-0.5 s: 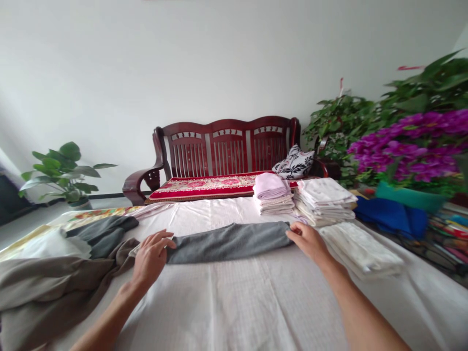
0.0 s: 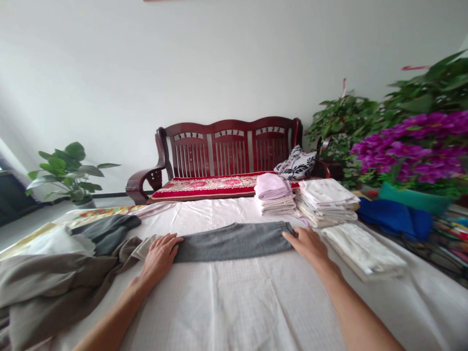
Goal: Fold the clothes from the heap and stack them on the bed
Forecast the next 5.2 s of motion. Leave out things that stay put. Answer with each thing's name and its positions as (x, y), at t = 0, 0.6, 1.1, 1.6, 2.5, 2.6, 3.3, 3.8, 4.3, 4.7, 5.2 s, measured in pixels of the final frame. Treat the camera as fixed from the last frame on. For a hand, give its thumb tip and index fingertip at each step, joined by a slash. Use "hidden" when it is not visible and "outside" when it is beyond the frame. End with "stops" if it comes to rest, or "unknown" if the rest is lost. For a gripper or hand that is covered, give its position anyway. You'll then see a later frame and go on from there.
gray leggings with cream cuffs: (224, 243) (228, 242) (229, 243) (236, 243) (227, 243) (227, 243) (229, 243) (229, 243) (228, 244) (233, 242) (252, 238)
left hand: (176, 246)/(182, 240) (184, 238)/(183, 239) (181, 232)/(178, 236) (242, 222)/(238, 227) (251, 242)/(252, 228) (250, 247)/(250, 231) (178, 244)/(179, 233) (166, 240)/(155, 236) (159, 244)/(157, 238) (177, 230)/(169, 219) (240, 243)/(237, 223)
right hand: (285, 232)/(292, 233) (299, 226)/(302, 226) (280, 237)/(277, 228) (284, 233)/(281, 227) (262, 239)/(260, 225) (259, 243)/(257, 229) (291, 231)/(289, 222) (297, 229)/(302, 228) (298, 224)/(295, 217) (269, 234)/(263, 230) (242, 238)/(239, 232)

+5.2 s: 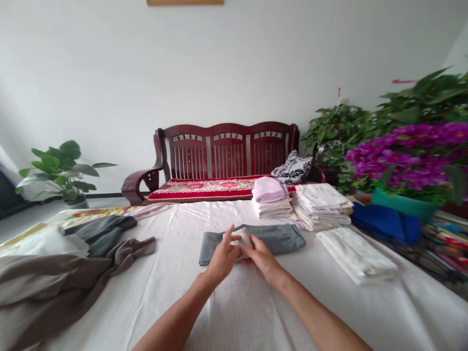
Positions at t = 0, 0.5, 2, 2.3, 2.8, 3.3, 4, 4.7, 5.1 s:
gray leggings with cream cuffs: (250, 241) (253, 240) (232, 245) (236, 243) (252, 244) (253, 241) (256, 243) (252, 241) (258, 237)
left hand: (238, 246)/(235, 225) (233, 246)/(236, 236) (210, 240)/(207, 243) (214, 232)/(212, 233) (253, 228)/(249, 227) (249, 231)/(249, 224) (257, 242)/(257, 229) (245, 233)/(236, 225) (257, 237)/(255, 230)

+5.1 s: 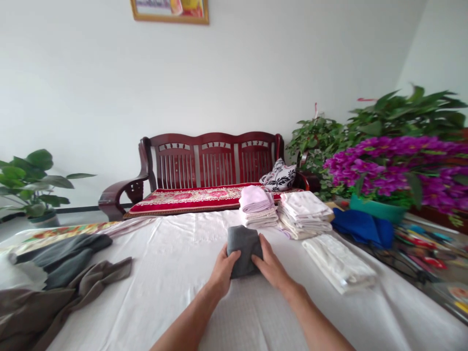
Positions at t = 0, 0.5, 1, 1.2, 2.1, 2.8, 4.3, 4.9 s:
gray leggings with cream cuffs: (244, 251) (240, 247) (251, 177) (255, 194) stops
brown pants with flower decoration: (40, 314) (40, 314) (40, 314) (40, 314) (40, 314) (40, 314) outside outside
left hand: (242, 251)/(240, 243) (231, 243)/(233, 237) (223, 239)/(218, 236) (226, 242)/(221, 237) (229, 245)/(225, 239) (224, 243)/(220, 237) outside outside
right hand: (253, 255)/(257, 233) (252, 240)/(253, 231) (261, 174)/(263, 176) (263, 188)/(266, 187) (255, 197)/(254, 194) (257, 193)/(255, 187) (234, 258)/(232, 250) (234, 258)/(230, 250)

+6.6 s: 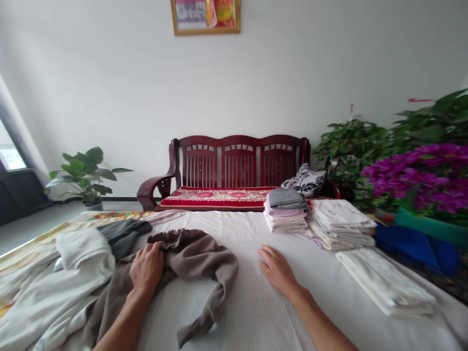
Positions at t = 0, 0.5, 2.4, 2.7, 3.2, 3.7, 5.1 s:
brown pants with flower decoration: (179, 268) (178, 269) (255, 257) (255, 255) (264, 260) (263, 258) (243, 266)
left hand: (161, 249)/(164, 243) (196, 254)/(206, 255) (207, 278)/(212, 254) (209, 258)/(213, 256) (208, 266)/(215, 252) (192, 222)/(192, 223) unknown
right hand: (262, 260)/(256, 251) (256, 257)/(253, 240) (312, 250)/(315, 253) (312, 250)/(315, 248) (330, 253)/(330, 249) (323, 249)/(323, 247) (332, 255)/(332, 254)

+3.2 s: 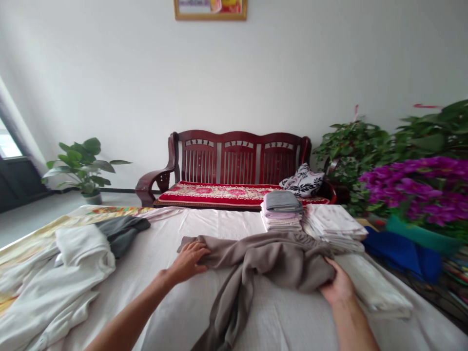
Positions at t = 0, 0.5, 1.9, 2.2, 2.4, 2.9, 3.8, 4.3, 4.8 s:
brown pants with flower decoration: (257, 261) (256, 260) (238, 265) (239, 265) (238, 259) (241, 260) (242, 271) stops
left hand: (204, 265)/(210, 252) (190, 222)/(190, 223) unknown

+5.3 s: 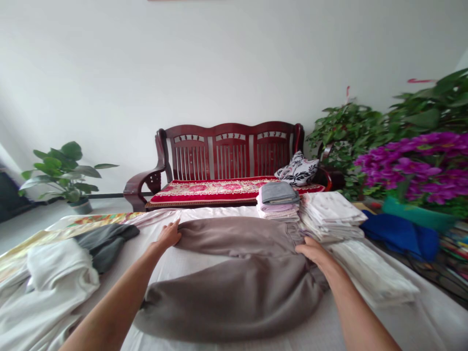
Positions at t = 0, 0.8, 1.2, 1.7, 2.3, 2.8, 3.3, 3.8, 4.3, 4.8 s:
brown pants with flower decoration: (241, 273) (232, 292) (230, 294) (231, 295) (228, 267) (228, 266) (228, 269) (228, 231) (236, 253) (237, 252)
left hand: (177, 234)/(179, 220) (135, 282)/(143, 275) (121, 313)/(136, 307) (150, 295)/(148, 285) (179, 250)/(181, 243) (204, 262)/(207, 251) (180, 263)/(185, 252) (166, 244)/(172, 240) (166, 258)/(171, 251) (165, 252)/(170, 248)
right hand: (298, 247)/(294, 245) (316, 264)/(315, 263) (319, 262)/(316, 261) (314, 267)/(309, 255) (294, 238)/(285, 229) (299, 272)/(288, 276) (290, 243)/(275, 233) (300, 233)/(290, 230) (269, 266)/(265, 269) (249, 268)/(241, 262)

